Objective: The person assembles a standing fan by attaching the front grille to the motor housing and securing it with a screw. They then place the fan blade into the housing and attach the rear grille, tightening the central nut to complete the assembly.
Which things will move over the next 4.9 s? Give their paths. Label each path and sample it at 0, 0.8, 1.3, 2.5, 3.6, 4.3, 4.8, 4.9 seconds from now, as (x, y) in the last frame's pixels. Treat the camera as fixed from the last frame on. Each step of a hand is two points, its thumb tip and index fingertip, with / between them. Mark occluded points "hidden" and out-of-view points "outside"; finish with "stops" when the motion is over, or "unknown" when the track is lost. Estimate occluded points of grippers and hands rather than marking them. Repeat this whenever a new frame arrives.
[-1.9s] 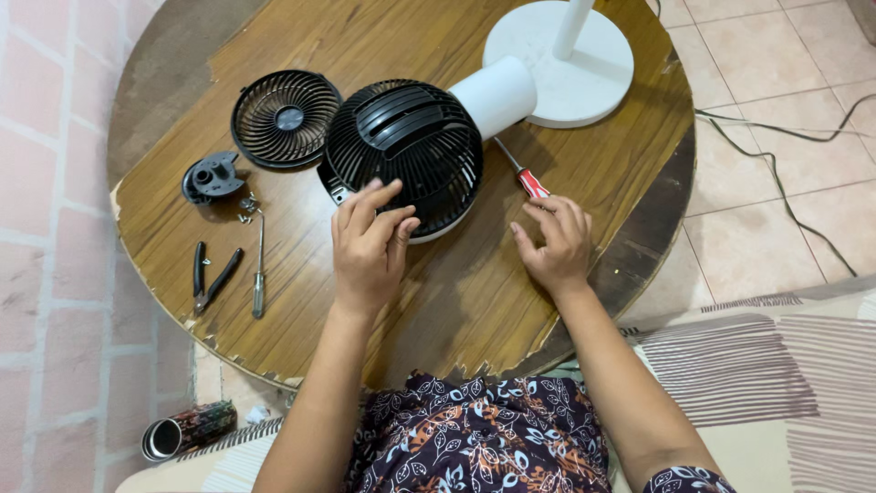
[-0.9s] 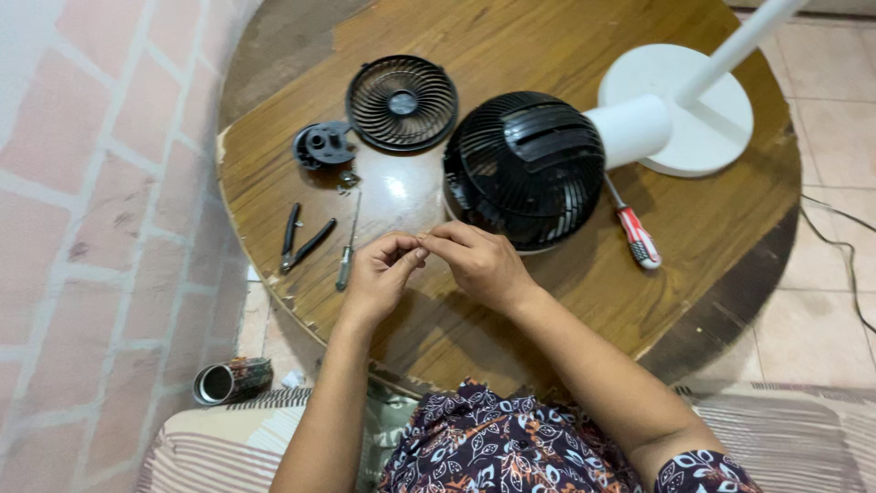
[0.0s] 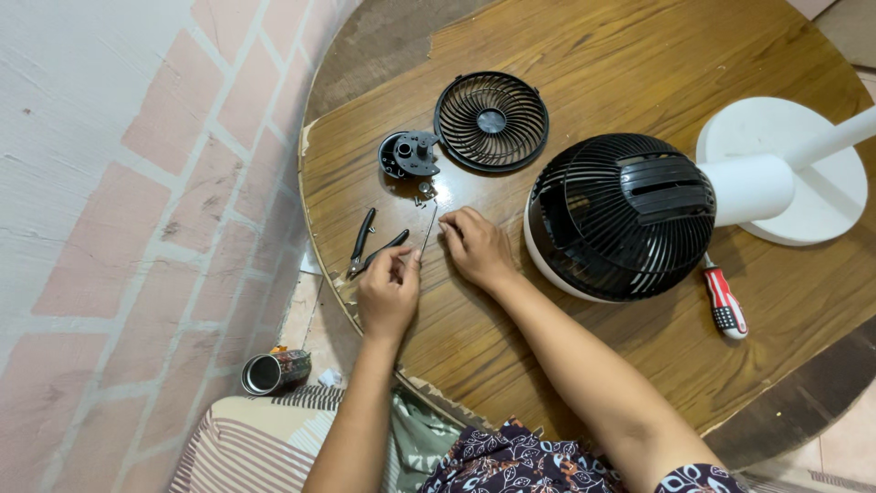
black fan head with white neck: (623, 215) (623, 215) (623, 215) (612, 228) (614, 233) stops
thin screwdriver with clear handle: (423, 248) (424, 252) (440, 248) (425, 270) stops
left hand: (416, 254)/(407, 253) (428, 262)/(420, 251) (478, 284)/(470, 265) (534, 248)/(529, 203) (526, 270)/(515, 219) (532, 253)/(526, 209) (527, 243)/(512, 206) (524, 236)/(509, 203)
right hand: (443, 226)/(445, 222) (452, 231)/(451, 223) (521, 298)/(523, 284) (660, 289)/(685, 255) (662, 309)/(690, 271) (652, 297)/(679, 260) (640, 304)/(671, 270) (639, 311)/(670, 275)

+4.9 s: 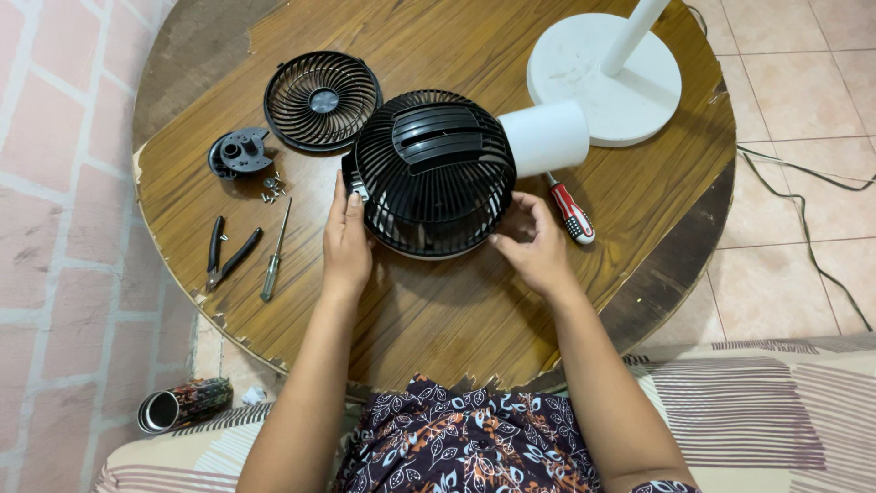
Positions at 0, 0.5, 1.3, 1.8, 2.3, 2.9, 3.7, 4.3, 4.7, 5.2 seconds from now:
black fan head with white neck: (437, 173) (423, 171) (423, 170) (411, 165) (409, 161) (410, 164) (419, 171) (425, 177) stops
red and white handled screwdriver: (567, 207) (567, 207) (574, 226) (568, 218) (567, 221) (556, 249) (491, 241) (471, 219) (460, 214) (455, 214)
left hand: (354, 196)/(340, 169) (346, 185)/(337, 180) (431, 249)/(340, 197) (404, 239)/(324, 188) (397, 237)/(324, 186) (396, 236)/(326, 187) (396, 243)/(334, 186) (399, 252)/(338, 191) (398, 250)/(338, 189) (413, 242)/(397, 193)
right hand: (492, 236)/(510, 195) (482, 267)/(492, 216) (557, 218)/(570, 211) (563, 229)/(579, 210) (566, 238)/(581, 220) (561, 245)/(581, 218) (487, 243)/(500, 205) (455, 227)/(464, 185) (427, 238)/(462, 195) (426, 240)/(458, 195)

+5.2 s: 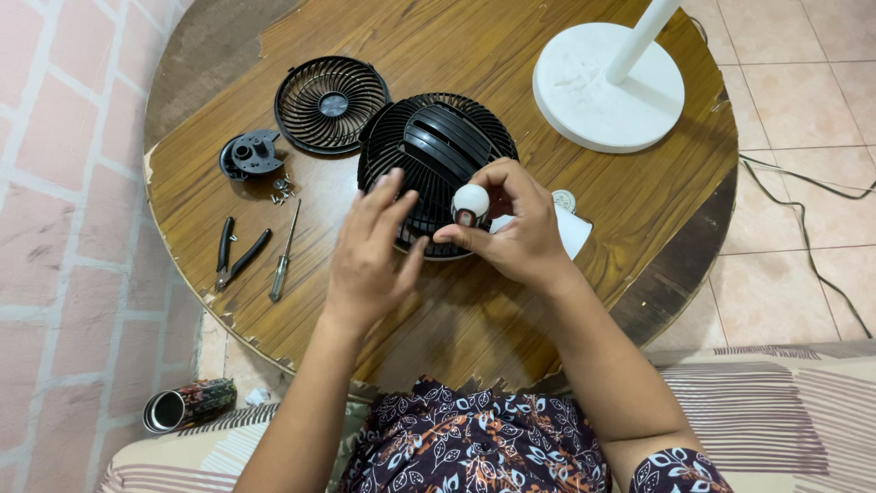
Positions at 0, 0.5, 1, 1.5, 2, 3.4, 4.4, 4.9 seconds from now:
left hand: (425, 238)/(412, 190) (444, 246)/(453, 216) (463, 245)/(461, 221) (470, 248)/(462, 222) (463, 240)/(455, 221) (466, 246)/(455, 223) stops
right hand: (441, 235)/(472, 192) (461, 228)/(461, 179) (459, 231)/(469, 185) (462, 224)/(468, 189) (472, 221)/(460, 177) (473, 225)/(466, 173) (487, 221)/(466, 176) (477, 228)/(464, 178)

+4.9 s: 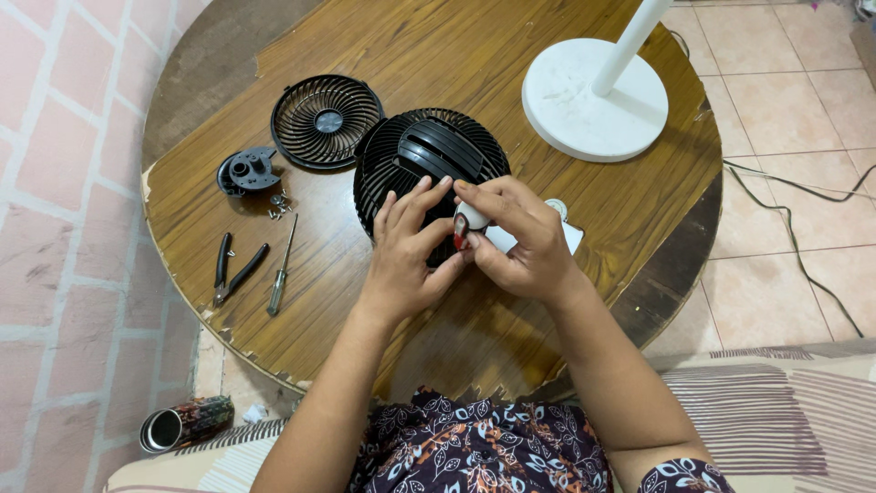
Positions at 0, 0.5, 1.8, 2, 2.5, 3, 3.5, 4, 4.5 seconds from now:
right hand: (474, 234)/(460, 186) (455, 239)/(460, 186) (484, 225)/(477, 187) (463, 235)/(477, 186) (482, 230)/(474, 184) (485, 228)/(477, 181) (461, 235)/(479, 179) (478, 233)/(478, 179) (485, 229)/(479, 176)

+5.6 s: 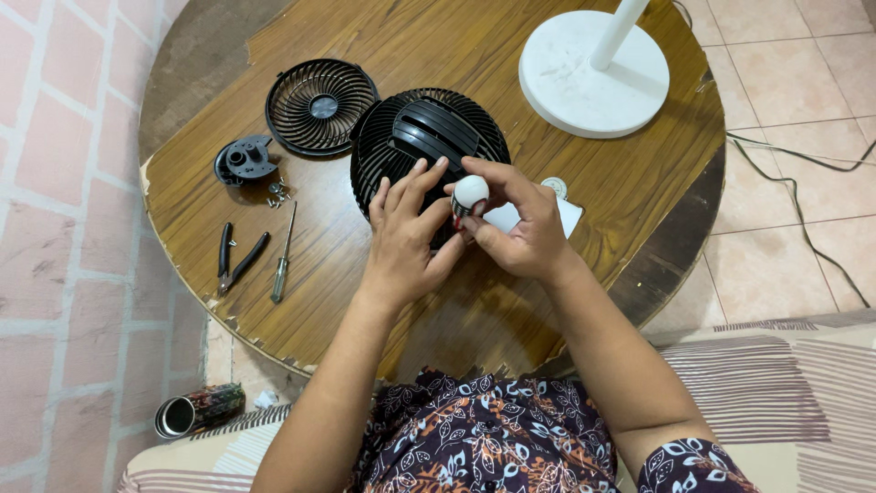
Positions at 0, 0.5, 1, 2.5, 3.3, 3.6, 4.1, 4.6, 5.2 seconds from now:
right hand: (468, 218)/(466, 160) (458, 225)/(465, 167) (456, 225)/(464, 168) (452, 220)/(463, 154) (453, 221)/(453, 162) (448, 221)/(458, 159) (461, 218)/(458, 152) stops

